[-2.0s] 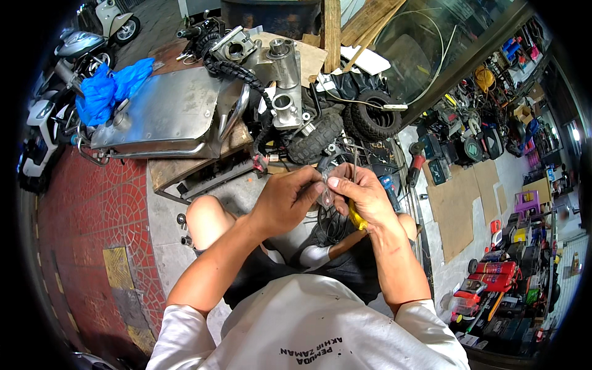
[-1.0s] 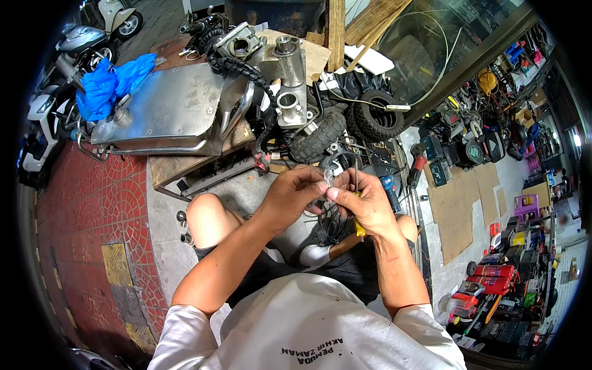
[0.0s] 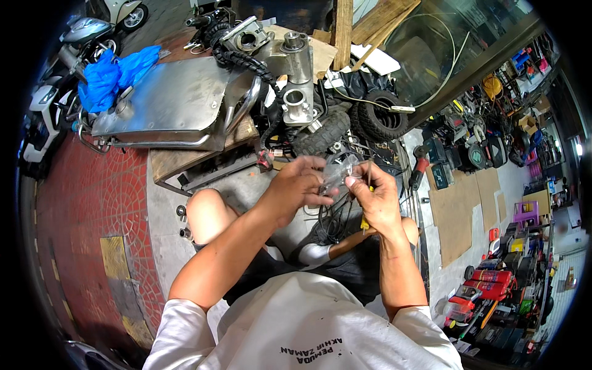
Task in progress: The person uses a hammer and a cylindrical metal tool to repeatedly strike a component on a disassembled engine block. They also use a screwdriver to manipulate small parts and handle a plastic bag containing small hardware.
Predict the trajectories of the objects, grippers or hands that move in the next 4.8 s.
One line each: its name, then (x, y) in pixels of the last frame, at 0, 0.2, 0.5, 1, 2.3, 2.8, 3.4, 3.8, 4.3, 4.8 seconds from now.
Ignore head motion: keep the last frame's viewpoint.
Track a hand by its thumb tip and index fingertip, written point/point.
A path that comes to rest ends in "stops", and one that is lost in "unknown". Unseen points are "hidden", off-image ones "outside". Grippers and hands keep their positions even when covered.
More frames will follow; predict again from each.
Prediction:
yellow T-handle hex driver: (366, 218) (366, 217) (366, 213) (367, 213) (366, 209) (366, 197) (362, 198) stops
right hand: (349, 183)/(351, 181) (351, 181)/(350, 178) (350, 179)/(340, 179) (355, 183)/(338, 171) (339, 188)/(340, 183) (341, 185)/(346, 181) (337, 189)/(339, 179) (337, 188)/(339, 177) (337, 193)/(338, 187) (338, 194)/(340, 188)

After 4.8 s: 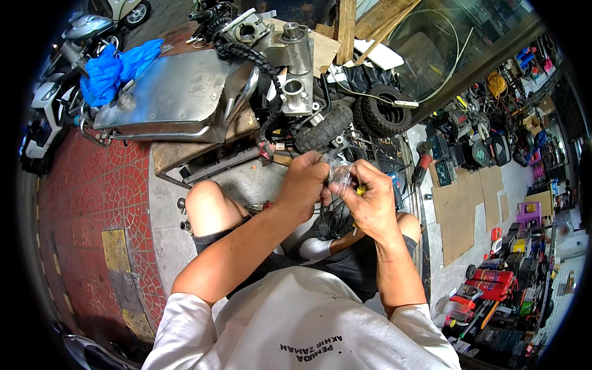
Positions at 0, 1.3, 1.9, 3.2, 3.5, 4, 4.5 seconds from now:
small clear plastic bag of hardware: (339, 176) (345, 174) (334, 184) (193, 78) stops
yellow T-handle hex driver: (361, 192) (367, 193) (366, 197) (328, 179) (336, 192) (353, 218) (344, 211)
left hand: (327, 168)/(331, 167) (333, 173)/(329, 170) (324, 161)/(335, 165) (227, 124)/(245, 134) (299, 176)/(315, 187) (323, 194)/(335, 193) (284, 162)/(291, 162)
right hand: (337, 186)/(340, 180) (342, 187)/(344, 181) (342, 194)/(346, 187) (303, 178)/(304, 169) (304, 195)/(305, 189) (329, 194)/(324, 183) (349, 182)/(345, 162)

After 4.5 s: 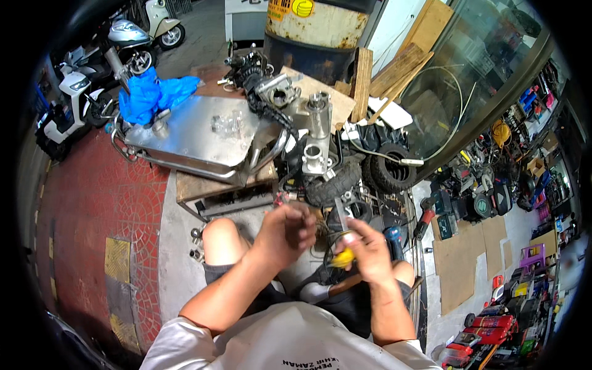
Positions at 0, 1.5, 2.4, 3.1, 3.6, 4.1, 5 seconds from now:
yellow T-handle hex driver: (344, 257) (313, 185) (295, 155) (288, 153) (289, 142) (271, 152) (171, 146)
left hand: (296, 212)/(303, 213) (273, 158)/(287, 176) (274, 142)/(283, 178) (289, 144)/(293, 156) (303, 147)/(290, 153) (268, 139)/(268, 156) (144, 140)/(155, 154)
right hand: (350, 233)/(348, 216) (326, 168)/(327, 149) (304, 134)/(313, 128) (300, 143)/(310, 128) (299, 169)/(311, 128) (323, 178)/(329, 156) (351, 202)/(344, 200)

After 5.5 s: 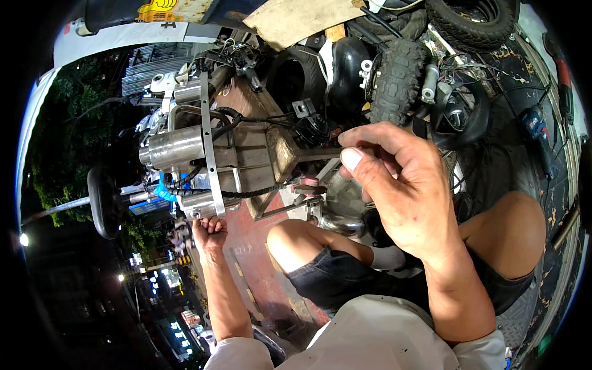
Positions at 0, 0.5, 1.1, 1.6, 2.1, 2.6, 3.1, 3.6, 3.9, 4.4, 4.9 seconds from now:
wooden-handled hammer: hidden hidden (519, 343) (512, 281) (538, 275) (338, 191) (318, 169) (278, 207) (274, 203) (279, 195) (284, 221)
left hand: (191, 211)/(200, 218) (202, 209)/(211, 218) (144, 151)/(153, 146) (157, 140)/(158, 125) (168, 156)/(170, 129) (168, 151)/(170, 125) (173, 153)/(174, 129) (175, 157)/(174, 127) (181, 159)/(176, 128) (178, 157)/(176, 127) (175, 156)/(173, 130)
right hand: (351, 156)/(348, 145) (351, 148)/(348, 139) (366, 166)/(377, 139) (538, 262)/(536, 267) (535, 274)/(534, 279) (370, 113)/(351, 143) (328, 130)/(319, 154) (276, 136)/(280, 168) (275, 140)/(280, 169) (286, 135)/(285, 164) (277, 151)/(287, 178)

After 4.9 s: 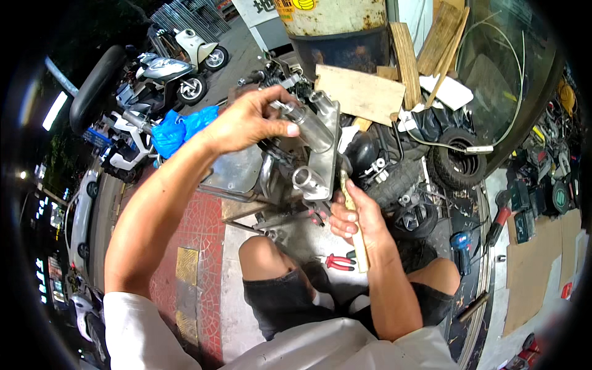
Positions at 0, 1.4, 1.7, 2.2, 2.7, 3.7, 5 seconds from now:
wooden-handled hammer: (351, 208) (363, 199) (348, 208) (349, 211) (352, 201) (353, 198) (374, 234)
left hand: (294, 112)/(293, 92) (309, 118)/(309, 89) (306, 123)/(306, 94) (301, 117)/(296, 92) (300, 116)/(283, 82) (301, 120)/(285, 81) (241, 136)/(243, 130)
right hand: (347, 164)/(342, 184) (368, 169)/(358, 181) (351, 162)/(332, 174) (359, 172)/(350, 189) (372, 172)/(351, 187) (355, 166)/(347, 185) (374, 220)/(372, 230)

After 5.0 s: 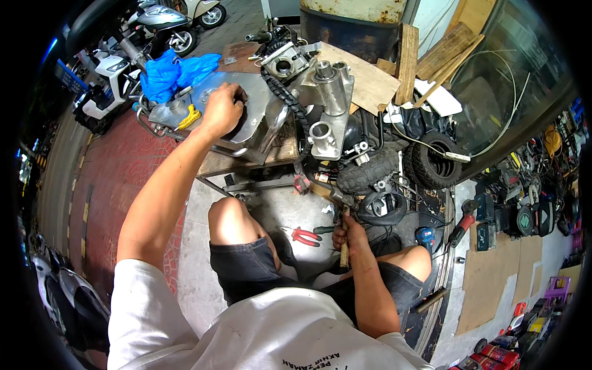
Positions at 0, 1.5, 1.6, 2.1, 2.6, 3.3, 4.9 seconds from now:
wooden-handled hammer: (344, 227) (358, 229) (358, 226) (357, 230) (353, 230) (353, 229) hidden
left hand: (238, 103)/(241, 97) (170, 90)/(179, 88) (181, 97)/(186, 92) (234, 106)/(230, 99) (212, 99)/(211, 95) (209, 90)/(207, 84) (220, 249)/(216, 255)
right hand: (345, 214)/(341, 223) (364, 217)/(359, 226) (364, 216)/(358, 225) (362, 216)/(356, 226) (358, 215)/(353, 224) (354, 215)/(348, 221) (367, 348)/(363, 353)

